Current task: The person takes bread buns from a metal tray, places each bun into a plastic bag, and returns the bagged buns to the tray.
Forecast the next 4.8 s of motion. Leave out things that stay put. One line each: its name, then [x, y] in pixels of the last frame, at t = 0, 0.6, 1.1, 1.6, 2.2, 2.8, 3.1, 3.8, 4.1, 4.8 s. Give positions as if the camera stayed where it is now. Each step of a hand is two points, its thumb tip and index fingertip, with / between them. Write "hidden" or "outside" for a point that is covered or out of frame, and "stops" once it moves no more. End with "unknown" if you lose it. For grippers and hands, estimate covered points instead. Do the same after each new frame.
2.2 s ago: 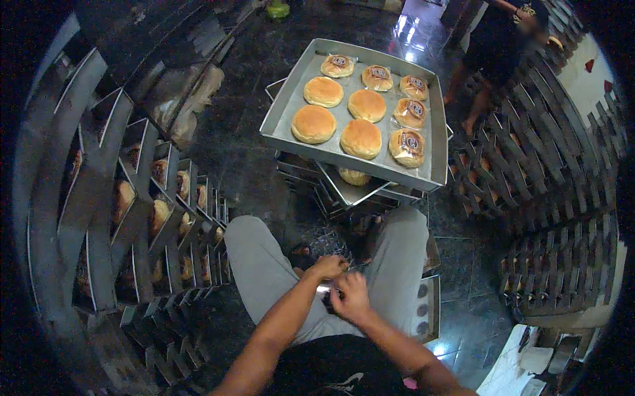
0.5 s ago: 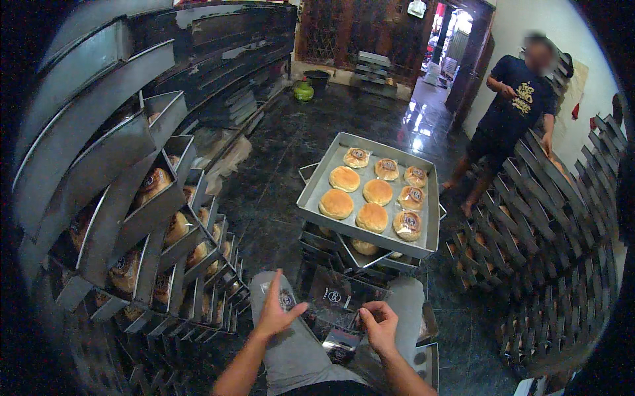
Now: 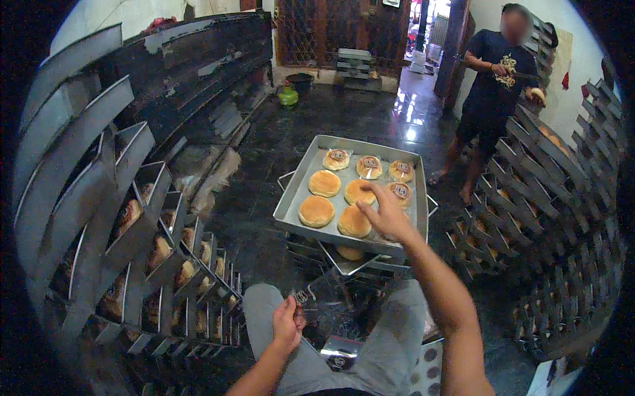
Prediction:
round golden bun: [358, 192] [374, 191] [381, 300] [356, 318] [338, 305] [400, 326] [395, 323] [379, 349] [388, 356] [370, 192]
clear plastic bag with logo: [316, 295] [304, 298] [321, 301] [336, 282] [335, 314] [398, 330] [393, 325] [380, 347] [388, 356] [370, 192]
left hand: [289, 296]/[295, 304] [277, 298]/[290, 305] [290, 297]/[298, 305] [355, 313]/[352, 272] [319, 294]/[350, 293] [383, 327]/[385, 316] [393, 319]/[388, 308] [369, 320]/[367, 322] [368, 349]/[363, 352] [269, 276]/[278, 274]
right hand: [361, 203]/[367, 191] [368, 190]/[376, 182] [390, 306]/[390, 294] [360, 345]/[358, 321] [334, 358]/[339, 344] [414, 333]/[415, 322] [409, 327]/[410, 320] [416, 338]/[416, 342] [402, 369]/[408, 366] [385, 239]/[390, 231]

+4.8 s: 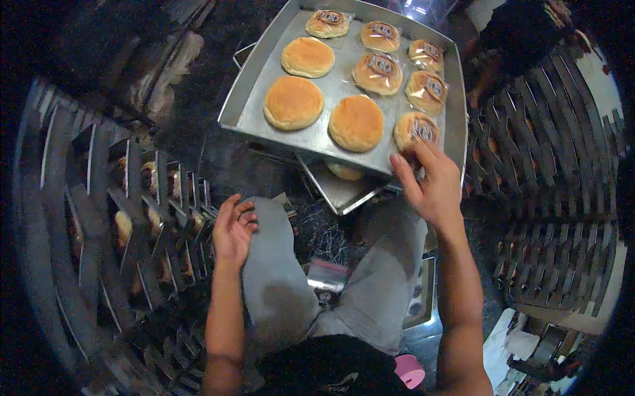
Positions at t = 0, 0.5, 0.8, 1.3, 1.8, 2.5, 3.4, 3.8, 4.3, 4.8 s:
round golden bun: [308, 57] [308, 57] [308, 57] [308, 57] [308, 57] [308, 57] [308, 59] [353, 250] [368, 298] [325, 335]
clear plastic bag with logo: [284, 204] [284, 204] [273, 209] [223, 183] [319, 331] [332, 308] [253, 232] [260, 255] [319, 296] [291, 317]
left hand: [226, 207]/[239, 197] [275, 220]/[262, 225] [273, 217]/[259, 219] [228, 189]/[228, 186] [271, 303]/[268, 276] [310, 280]/[310, 278] [244, 228]/[253, 234] [231, 239]/[243, 244] [290, 266]/[292, 269] [282, 319]/[312, 260]
right hand: [398, 160]/[406, 148] [415, 172]/[421, 191] [409, 160]/[409, 176] [415, 162]/[418, 159] [337, 313]/[339, 297] [359, 294]/[360, 288] [297, 68]/[306, 43] [367, 256]/[381, 215] [375, 309]/[377, 278] [343, 336]/[329, 324]

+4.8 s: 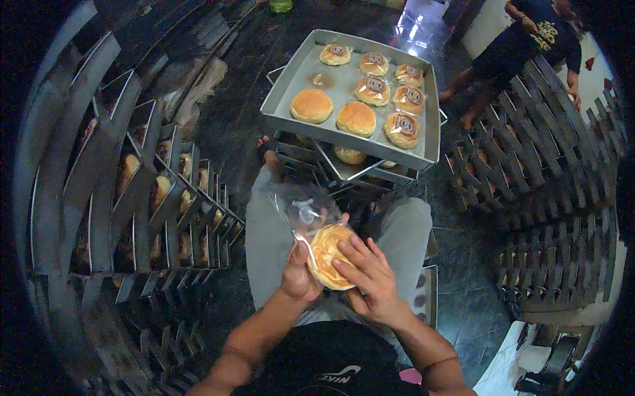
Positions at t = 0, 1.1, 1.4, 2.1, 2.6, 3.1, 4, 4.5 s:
round golden bun: [334, 256] [333, 225] [374, 253] [385, 269] [379, 284] [329, 75] stops
clear plastic bag with logo: [311, 218] [332, 234] [371, 256] [383, 271] [378, 285] [329, 74] stops
clear plastic bag with logo: hidden hidden hidden hidden hidden hidden [347, 256] [336, 235]
left hand: [300, 241]/[325, 210] [311, 210]/[338, 207] [338, 241]/[377, 241] [369, 238]/[366, 240] [358, 265]/[353, 264] [353, 248]/[354, 236] [338, 271]/[350, 247] [306, 220]/[311, 224]
right hand: [349, 286]/[337, 258] [327, 294]/[335, 289] [390, 276]/[393, 267] [421, 255]/[418, 262] [383, 293]/[395, 279] [328, 212]/[326, 194] [369, 257]/[377, 254] [365, 236]/[370, 236]

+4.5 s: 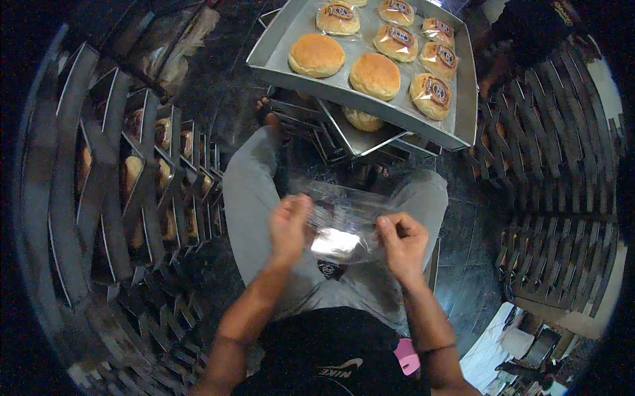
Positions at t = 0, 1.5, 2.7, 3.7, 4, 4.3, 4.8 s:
round golden bun: [375, 76] [406, 241] [362, 224] [406, 253] [380, 266] [392, 262] [416, 122]
clear plastic bag with logo: [339, 218] [372, 207] [360, 231] [407, 251] [384, 262] [391, 262] [416, 121]
left hand: [303, 198]/[309, 202] [351, 214]/[340, 191] [337, 206]/[377, 207] [388, 227]/[385, 226] [373, 226]/[371, 227] [363, 260]/[357, 259] [361, 211]/[359, 200]
right hand: [375, 223]/[379, 222] [405, 268]/[416, 241] [380, 305]/[385, 300] [439, 248]/[437, 251] [428, 255]/[426, 260] [411, 280]/[414, 283] [426, 148]/[443, 118]

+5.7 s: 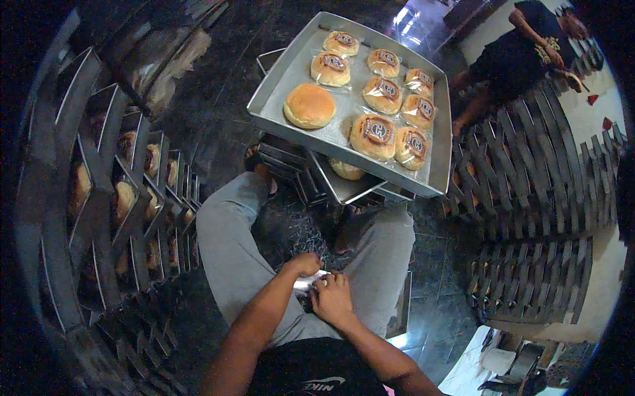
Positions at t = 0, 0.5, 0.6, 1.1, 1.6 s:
clear plastic bag with logo: [313, 281] [328, 262] [342, 244] [294, 230] [282, 223]
left hand: [323, 265]/[317, 267] [318, 241]/[329, 247] [324, 246]/[326, 239] [264, 218]/[271, 222] [253, 224]/[264, 227]
right hand: [317, 293]/[318, 285] [351, 257]/[358, 255] [366, 247]/[374, 246] [332, 129]/[336, 119] [309, 117]/[321, 84]

